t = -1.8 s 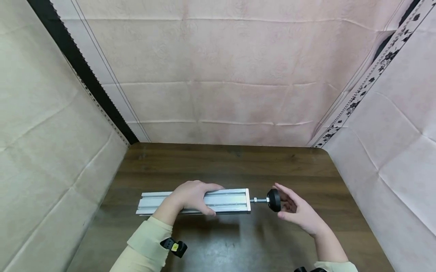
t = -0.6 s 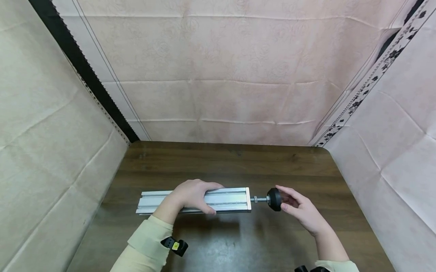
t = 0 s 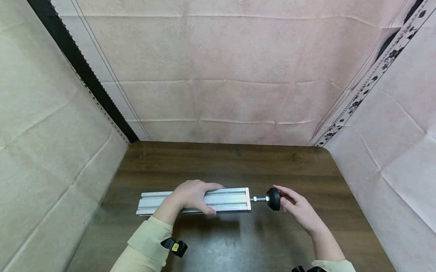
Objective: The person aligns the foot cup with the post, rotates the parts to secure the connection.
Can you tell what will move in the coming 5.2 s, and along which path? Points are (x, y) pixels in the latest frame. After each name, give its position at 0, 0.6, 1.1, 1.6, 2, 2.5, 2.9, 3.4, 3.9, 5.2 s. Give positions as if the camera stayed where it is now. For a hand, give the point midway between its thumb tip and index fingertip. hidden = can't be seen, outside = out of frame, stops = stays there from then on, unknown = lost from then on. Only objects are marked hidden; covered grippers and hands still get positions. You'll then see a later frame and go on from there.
right hand: (276, 193) (272, 194) (274, 195) (274, 194) (274, 192) (270, 195) (273, 197) (273, 197) (271, 196) (266, 198)

